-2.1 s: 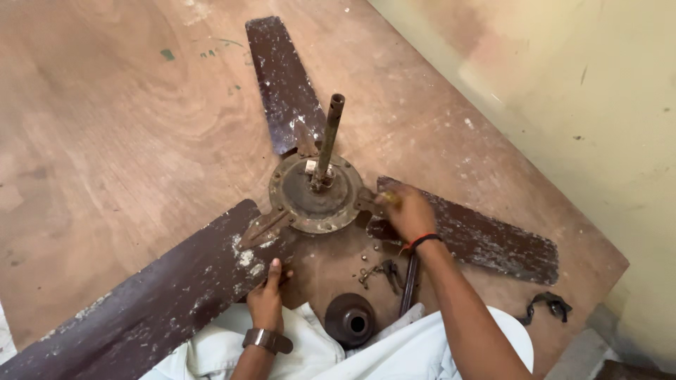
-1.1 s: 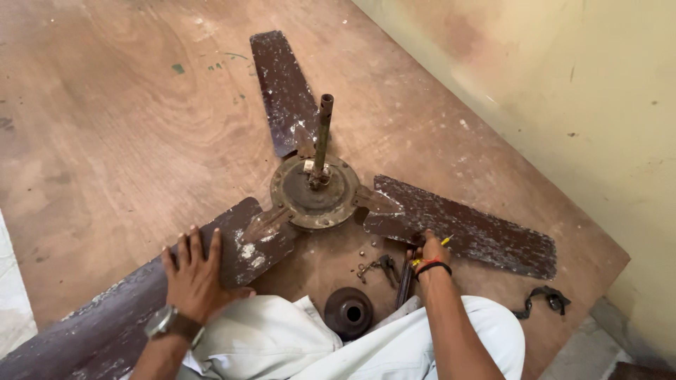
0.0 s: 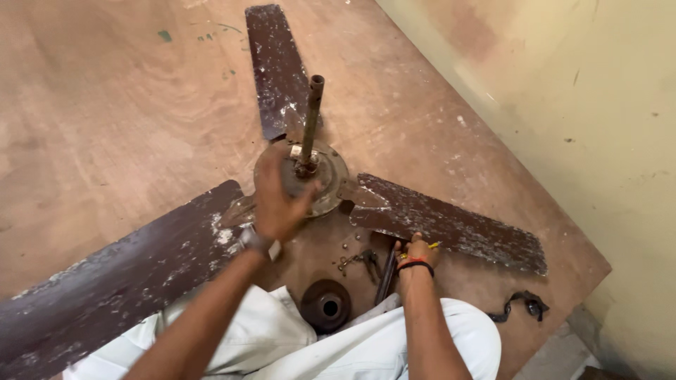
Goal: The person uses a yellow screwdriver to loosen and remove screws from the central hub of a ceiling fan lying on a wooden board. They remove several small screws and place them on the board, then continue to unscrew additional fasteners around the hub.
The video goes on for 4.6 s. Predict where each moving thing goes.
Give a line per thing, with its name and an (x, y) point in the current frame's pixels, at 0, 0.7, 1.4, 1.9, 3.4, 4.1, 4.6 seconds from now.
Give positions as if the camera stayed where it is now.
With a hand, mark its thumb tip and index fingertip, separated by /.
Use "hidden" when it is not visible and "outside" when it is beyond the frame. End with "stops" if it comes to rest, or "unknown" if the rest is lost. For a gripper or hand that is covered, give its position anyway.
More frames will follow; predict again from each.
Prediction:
yellow screwdriver: (425, 249) (421, 249) (425, 262) (436, 270) (358, 208) stops
chipped brown fan blade: (449, 226) (450, 224) (444, 234) (453, 241) (443, 222) (440, 217) (447, 222)
left hand: (319, 186)/(287, 149) (330, 108)/(326, 132) (330, 207)/(309, 141) (325, 205)/(303, 148) (310, 235)/(322, 214) (313, 234)/(338, 208) (318, 233)/(339, 210)
right hand: (418, 232)/(420, 235) (413, 234)/(418, 238) (422, 243)/(419, 247) (428, 254)/(430, 253) (351, 211)/(351, 192) (349, 213)/(353, 197) (352, 215)/(355, 197)

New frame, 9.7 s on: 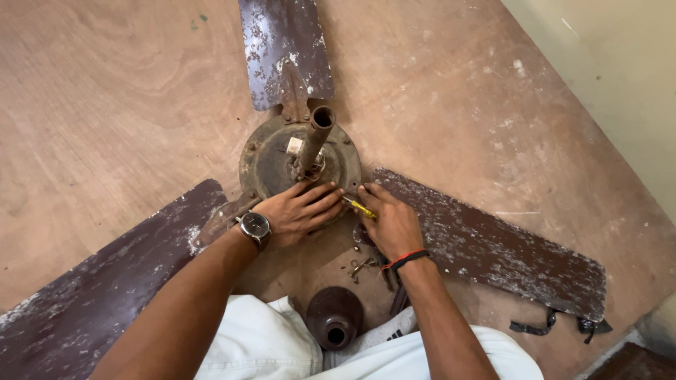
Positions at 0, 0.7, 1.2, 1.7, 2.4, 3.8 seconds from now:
yellow screwdriver: (359, 206) (360, 206) (379, 195) (370, 200) (361, 205) (361, 208)
right hand: (360, 210)/(359, 187) (362, 212)/(361, 190) (365, 195)/(370, 188) (356, 212)/(366, 181) stops

